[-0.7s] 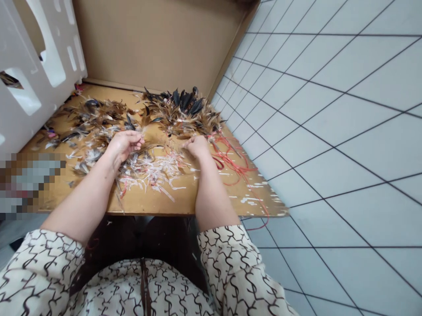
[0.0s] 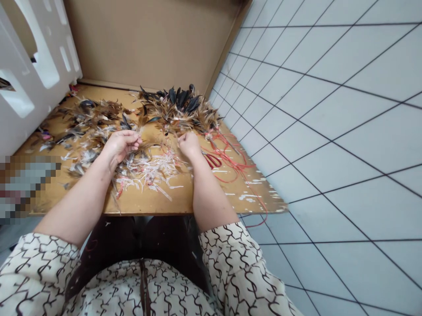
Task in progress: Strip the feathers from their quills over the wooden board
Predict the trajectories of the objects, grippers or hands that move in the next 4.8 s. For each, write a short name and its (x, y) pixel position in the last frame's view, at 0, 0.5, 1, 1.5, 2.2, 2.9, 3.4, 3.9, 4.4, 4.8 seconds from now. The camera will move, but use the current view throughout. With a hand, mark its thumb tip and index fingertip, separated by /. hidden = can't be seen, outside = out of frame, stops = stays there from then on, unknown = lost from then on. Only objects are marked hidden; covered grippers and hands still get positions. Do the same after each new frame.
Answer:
small bunch of brown and dark feathers: (140, 132) (154, 137) (154, 138) (144, 132) (145, 135) (149, 144) (144, 133) (154, 140) (162, 142) (165, 142)
left hand: (141, 137)/(139, 137) (151, 144)/(150, 143) (153, 146)/(152, 144) (145, 141)/(142, 141) (148, 140)/(144, 141) (150, 147)/(146, 149) (147, 141)/(141, 142) (153, 147)/(148, 147) (152, 154)/(149, 153) (158, 148)/(155, 149)
right hand: (176, 141)/(175, 142) (156, 134)/(160, 137) (153, 134)/(156, 138) (182, 137)/(180, 137) (158, 147)/(155, 149) (154, 147)/(151, 148) (160, 141)/(159, 142) (144, 145)/(149, 145) (148, 149)/(149, 148) (151, 142)/(157, 146)

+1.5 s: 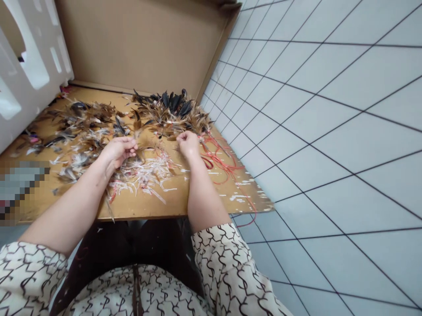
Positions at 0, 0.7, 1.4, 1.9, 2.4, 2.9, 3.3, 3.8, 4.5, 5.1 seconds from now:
small bunch of brown and dark feathers: (137, 134) (138, 137) (143, 146) (137, 136) (147, 142) (155, 144) (158, 145) (155, 144) (140, 131) (141, 131)
left hand: (139, 144)/(136, 144) (141, 143)/(138, 144) (144, 150)/(140, 152) (140, 144)/(135, 145) (146, 149)/(142, 150) (146, 157)/(143, 155) (151, 151)/(148, 152) (149, 151)/(145, 155) (135, 141)/(135, 142) (137, 141)/(136, 142)
right hand: (175, 139)/(173, 140) (151, 150)/(148, 152) (147, 150)/(144, 151) (153, 143)/(153, 144) (138, 148)/(142, 147) (142, 152)/(142, 151) (144, 145)/(150, 149) (143, 145)/(149, 146) (168, 149)/(170, 149) (164, 157)/(165, 159)

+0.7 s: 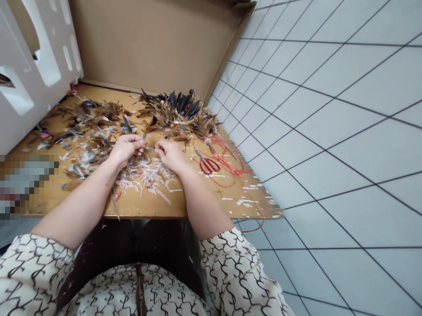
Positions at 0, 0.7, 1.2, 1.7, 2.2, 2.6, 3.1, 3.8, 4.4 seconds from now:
small bunch of brown and dark feathers: (146, 137) (149, 146) (145, 135) (154, 142) (163, 145) (165, 145) (162, 144) (147, 130) (148, 131)
left hand: (148, 143)/(145, 143) (150, 150)/(147, 152) (147, 144)/(142, 145) (153, 149)/(149, 150) (153, 157)/(149, 155) (158, 151)/(155, 152) (156, 151)/(152, 154) (142, 141)/(142, 141) (144, 141)/(143, 141)
right hand: (157, 150)/(154, 152) (154, 149)/(151, 150) (160, 143)/(159, 144) (145, 148)/(149, 147) (149, 152)/(149, 151) (152, 145)/(157, 149) (151, 145)/(156, 146) (175, 150)/(176, 150) (170, 158)/(171, 159)

